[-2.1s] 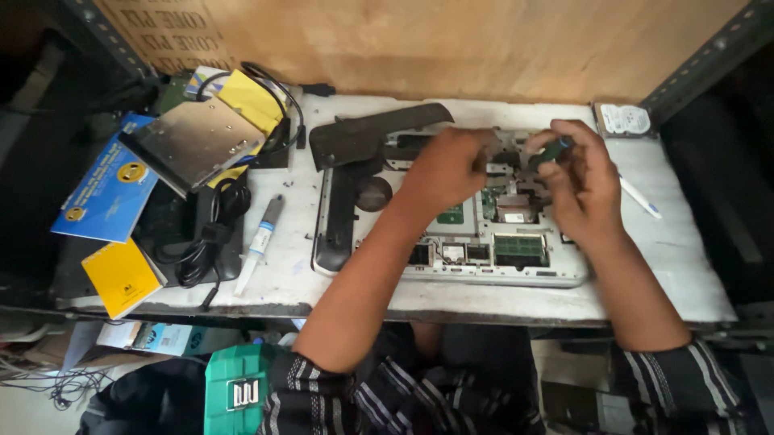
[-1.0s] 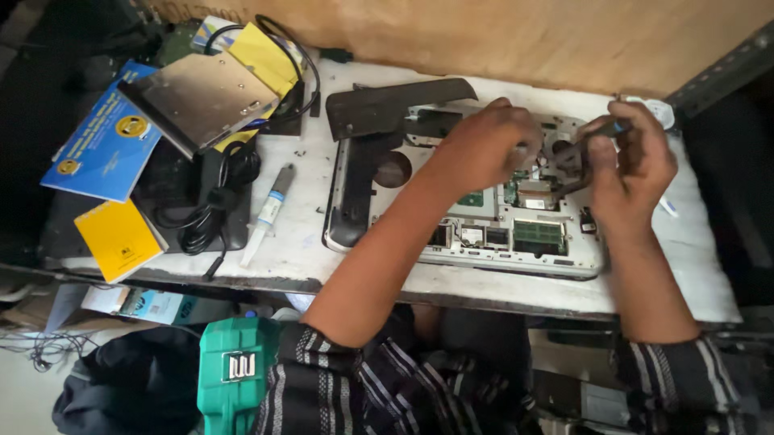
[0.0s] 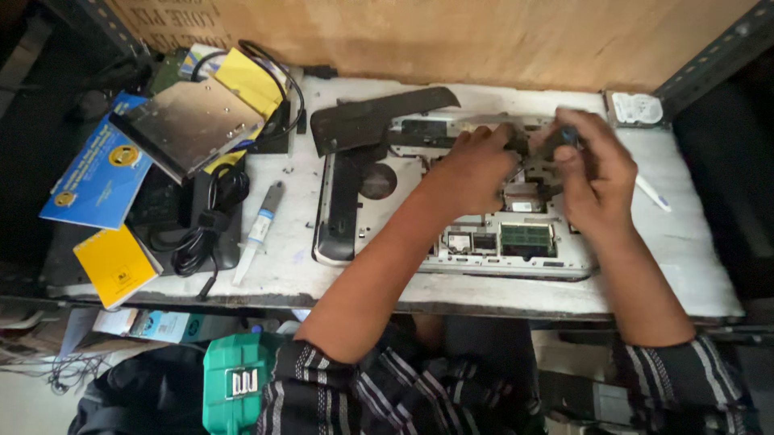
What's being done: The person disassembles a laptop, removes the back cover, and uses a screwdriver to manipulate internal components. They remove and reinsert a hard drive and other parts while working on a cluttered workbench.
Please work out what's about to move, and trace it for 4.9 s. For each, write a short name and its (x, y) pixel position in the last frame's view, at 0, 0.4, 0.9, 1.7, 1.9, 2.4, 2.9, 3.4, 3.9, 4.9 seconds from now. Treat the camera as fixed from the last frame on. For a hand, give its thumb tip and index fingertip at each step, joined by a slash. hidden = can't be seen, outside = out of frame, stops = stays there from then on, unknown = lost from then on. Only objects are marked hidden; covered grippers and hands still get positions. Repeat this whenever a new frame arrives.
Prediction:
green-handled screwdriver: (554, 144) (552, 142) (557, 158) (556, 140) (554, 158) (613, 144) (561, 179) (554, 182) (554, 184) (559, 192)
left hand: (491, 197)/(502, 176) (490, 159)/(510, 121) (485, 157)/(493, 134) (491, 165)/(493, 135) (488, 160)/(500, 121) (497, 186)/(499, 179) (494, 193)/(500, 181) (495, 189)/(498, 182) (501, 178)/(508, 175) (698, 346)/(731, 322)
right hand: (557, 147)/(558, 118) (552, 148)/(564, 111) (544, 160)/(582, 139) (545, 151)/(576, 127) (551, 158)/(574, 136) (607, 150)/(607, 134) (552, 197)/(555, 175) (550, 201)/(558, 188) (551, 201)/(560, 186) (551, 209)/(555, 194)

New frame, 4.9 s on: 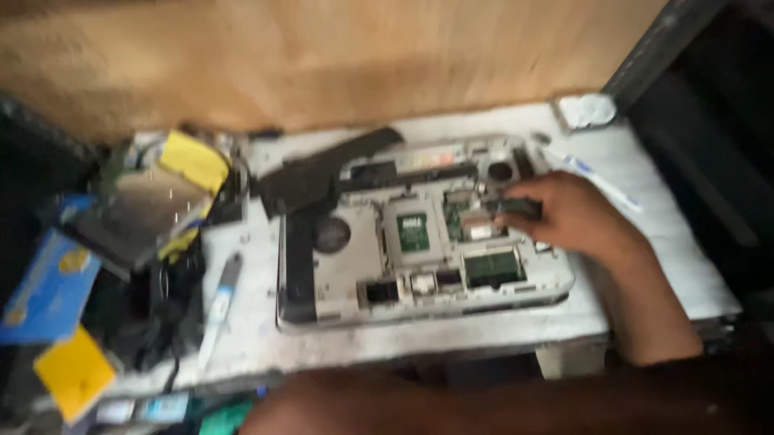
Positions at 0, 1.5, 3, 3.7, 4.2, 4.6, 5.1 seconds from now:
green-handled screwdriver: (508, 207) (489, 170) (464, 165) (473, 163) (480, 171) (489, 170) (479, 182)
left hand: (596, 386)/(620, 357) (439, 211)/(448, 205) (476, 182)/(464, 169) (467, 186)/(473, 169) (465, 205)/(479, 168) (466, 216)/(464, 205) (464, 217)/(468, 204)
right hand: (502, 225)/(506, 209) (507, 167)/(502, 133) (482, 165)/(464, 139) (478, 172)/(469, 133) (475, 174)/(469, 140) (492, 177)/(488, 138) (486, 181)/(473, 147)

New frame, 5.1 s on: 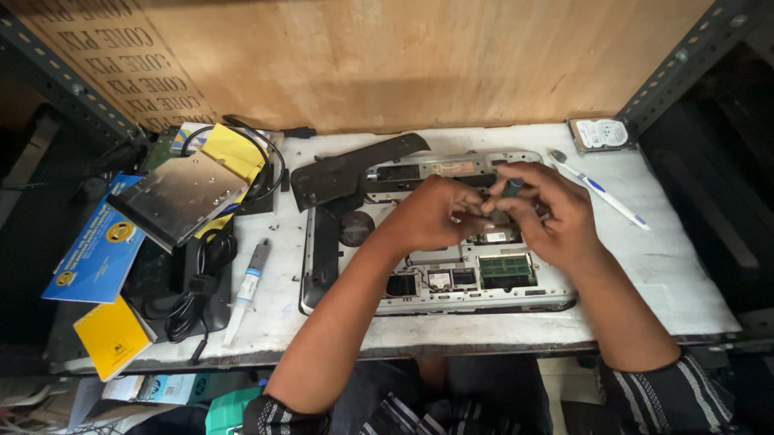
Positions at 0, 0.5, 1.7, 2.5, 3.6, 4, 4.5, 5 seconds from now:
green-handled screwdriver: (505, 197) (506, 198) (508, 188) (543, 194) (540, 185) (547, 184) (538, 194) (542, 193)
left hand: (488, 230)/(492, 219) (494, 226)/(501, 218) (508, 221)/(510, 201) (529, 221)/(533, 209) (546, 215)/(531, 188) (541, 212)/(534, 201) (542, 225)/(530, 208) (528, 217)/(539, 205)
right hand: (511, 197)/(502, 165) (493, 203)/(490, 171) (511, 196)/(503, 168) (553, 190)/(546, 155) (535, 201)/(533, 164) (553, 195)/(546, 155) (536, 203)/(529, 166) (526, 202)/(526, 167)

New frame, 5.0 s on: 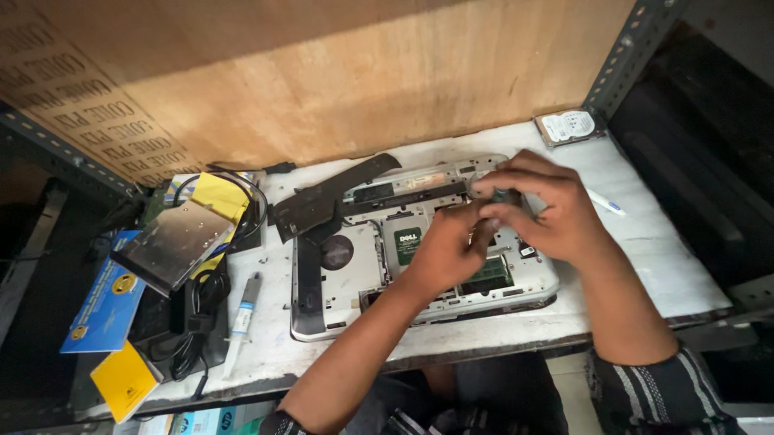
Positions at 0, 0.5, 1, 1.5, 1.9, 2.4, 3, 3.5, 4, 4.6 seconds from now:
green-handled screwdriver: (499, 202) (494, 203) (572, 152) (562, 183) (561, 191) (558, 205) (553, 231) stops
black L-shaped plastic laptop cover: (323, 197) (323, 197) (346, 188) (345, 191) (396, 175) (478, 222) (467, 168) (504, 220) (525, 209) (521, 215)
left hand: (494, 226)/(502, 213) (504, 221)/(493, 220) (370, 203)/(343, 159) (357, 217)/(333, 173) (392, 179)/(385, 166) (462, 200)/(468, 212) (430, 185)/(414, 152) (449, 189)/(431, 157) (459, 226)/(449, 185) (461, 237)/(452, 193)
right hand: (486, 212)/(478, 181) (504, 210)/(480, 180) (558, 158)/(563, 132) (564, 192)/(558, 175) (507, 187)/(495, 176) (519, 156)/(529, 120) (571, 147)/(591, 131) (523, 223)/(504, 182) (537, 210)/(530, 180) (533, 213)/(525, 185)

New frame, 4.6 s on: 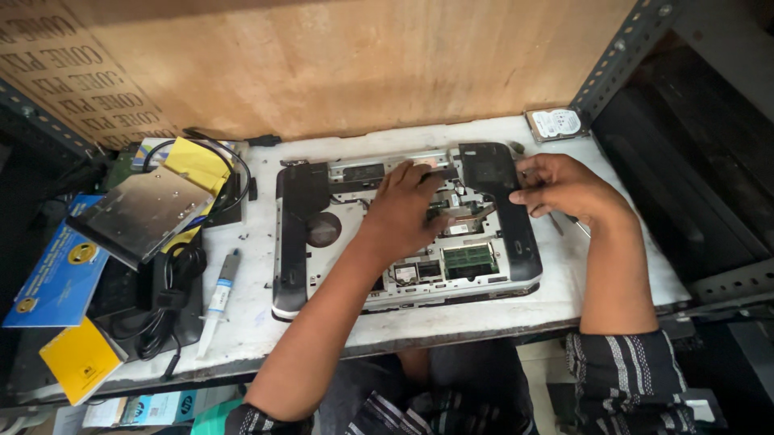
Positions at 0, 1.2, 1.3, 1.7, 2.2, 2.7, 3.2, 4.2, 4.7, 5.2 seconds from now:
green-handled screwdriver: (576, 222) (576, 222) (576, 222) (576, 222) (576, 222) hidden hidden (538, 193) (549, 123) (528, 136)
left hand: (446, 222)/(440, 176) (446, 224)/(441, 181) (455, 226)/(448, 172) (470, 233)/(458, 183) (470, 214)/(453, 186) (461, 215)/(452, 193) (456, 219)/(456, 189) (453, 219)/(456, 185) (453, 223)/(456, 190) (446, 220)/(450, 187)
right hand: (517, 202)/(510, 174) (509, 204)/(509, 169) (509, 205)/(505, 166) (495, 201)/(481, 167) (488, 167)/(482, 164) (453, 101)/(442, 126) (550, 161)/(529, 223) (554, 214)/(561, 197) (530, 144)/(534, 126) (532, 150)/(536, 97)

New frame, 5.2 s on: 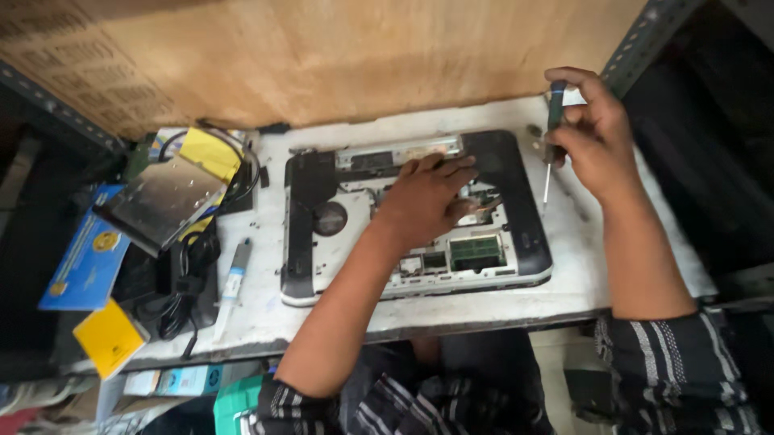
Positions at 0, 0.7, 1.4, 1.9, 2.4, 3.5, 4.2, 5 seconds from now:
green-handled screwdriver: (554, 124) (548, 141) (539, 145) hidden hidden (553, 152) (543, 140) (552, 130)
left hand: (468, 209)/(473, 174) (249, 230)/(256, 225) (247, 235)/(247, 232) (235, 251)/(239, 242) (255, 308)/(264, 297) (263, 304)/(270, 293) (291, 182)/(294, 174) (301, 162)/(307, 154)
right hand: (560, 136)/(566, 79) (545, 140)/(543, 146) (545, 155)/(557, 118) unknown

